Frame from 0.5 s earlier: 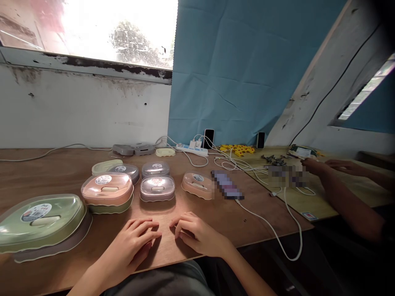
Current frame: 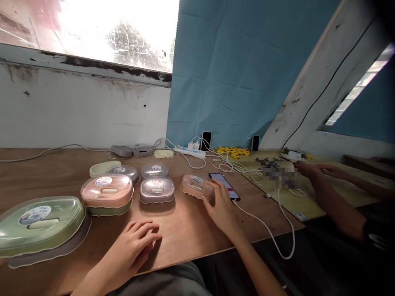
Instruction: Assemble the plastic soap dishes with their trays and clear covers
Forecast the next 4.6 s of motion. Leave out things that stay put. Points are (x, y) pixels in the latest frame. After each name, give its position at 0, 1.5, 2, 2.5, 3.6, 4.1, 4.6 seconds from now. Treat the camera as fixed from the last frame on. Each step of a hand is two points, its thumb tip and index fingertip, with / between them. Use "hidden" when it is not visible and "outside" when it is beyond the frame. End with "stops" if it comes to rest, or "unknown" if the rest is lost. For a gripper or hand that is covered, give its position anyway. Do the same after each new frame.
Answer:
small pink soap dish with clear cover: (196, 186) (149, 165) (149, 164) (145, 156) stops
gray soap dish with clear cover: (157, 190) (157, 190) (152, 187) (147, 176) stops
cream soap dish tray: (164, 154) (164, 154) (164, 154) (164, 154) (183, 174) (161, 218) (154, 216)
left hand: (148, 244)/(164, 240) (147, 246)/(163, 241) (146, 245)/(162, 242) (146, 246)/(162, 241) (147, 245)/(163, 241) (148, 248)/(164, 226) (157, 250)/(163, 227)
right hand: (205, 198)/(204, 184) (158, 171)/(157, 160) (154, 200)/(145, 182) (148, 188)/(141, 172) (182, 183)/(183, 180) (153, 197)/(151, 198) (115, 157)/(117, 152)

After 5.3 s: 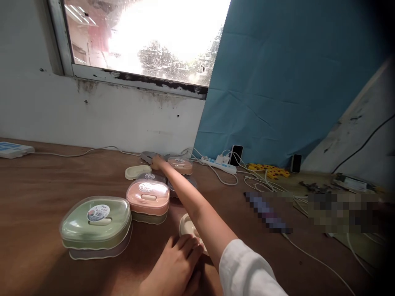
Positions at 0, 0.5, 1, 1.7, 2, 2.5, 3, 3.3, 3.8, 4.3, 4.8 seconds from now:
cream soap dish tray: (190, 230) (189, 230) (205, 242) (228, 260) (239, 264) (243, 274) (242, 266) (244, 267) (242, 262) (238, 261) (238, 261)
gray slotted soap dish body: (149, 157) (144, 156) (186, 129) (205, 234) (207, 238) (208, 243) (210, 248) (211, 249) (211, 257) stops
left hand: (200, 274)/(206, 249) (200, 273)/(203, 249) (195, 268)/(207, 256) (186, 253)/(189, 225) (185, 250)/(190, 233) (188, 254)/(190, 243) (192, 261)/(189, 250) (192, 262)/(190, 253) (194, 274)/(193, 265) (195, 274)/(211, 260) (197, 277)/(211, 264)
right hand: (149, 165)/(150, 161) (146, 164)/(147, 159) (193, 153)/(201, 159) (230, 259)/(231, 257) (235, 265)/(231, 260) (235, 271)/(229, 264) (239, 276)/(232, 269) (241, 277)/(235, 272) (245, 287)/(234, 278) (236, 283)/(227, 271) (235, 283)/(227, 274)

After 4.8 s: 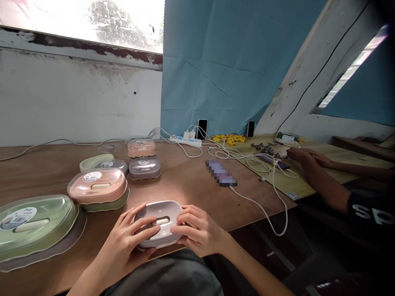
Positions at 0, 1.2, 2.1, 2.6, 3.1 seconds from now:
left hand: (151, 242)/(162, 228) (150, 240)/(159, 214) (150, 242)/(148, 203) (151, 243)/(150, 206) (148, 237)/(147, 203)
right hand: (180, 236)/(172, 232) (180, 241)/(171, 225) (177, 244)/(171, 211) (176, 244)/(172, 213) (176, 243)/(169, 209)

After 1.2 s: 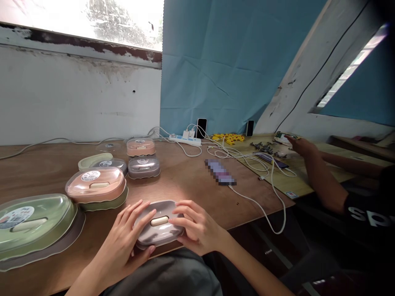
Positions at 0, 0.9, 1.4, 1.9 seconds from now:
left hand: (149, 239)/(158, 213) (149, 241)/(147, 202) (150, 241)/(149, 204) (147, 236)/(146, 202)
right hand: (179, 239)/(170, 223) (175, 242)/(170, 210) (175, 243)/(171, 212) (175, 242)/(168, 208)

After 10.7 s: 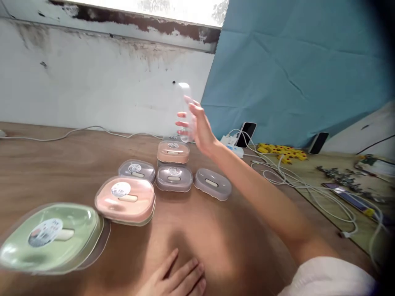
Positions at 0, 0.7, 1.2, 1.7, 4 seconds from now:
clear soap dish cover: (186, 112) (241, 186) (280, 180) (247, 173) (211, 174)
right hand: (189, 102)/(183, 97) (269, 184)/(237, 165) (309, 184)/(278, 167) (249, 178)/(242, 160) (206, 185)/(195, 164)

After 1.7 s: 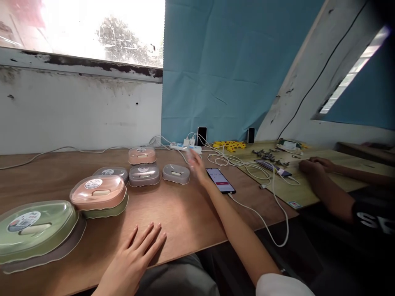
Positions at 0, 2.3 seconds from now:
clear soap dish cover: (192, 158) (175, 168)
right hand: (191, 159)/(189, 150) (172, 178)/(162, 163)

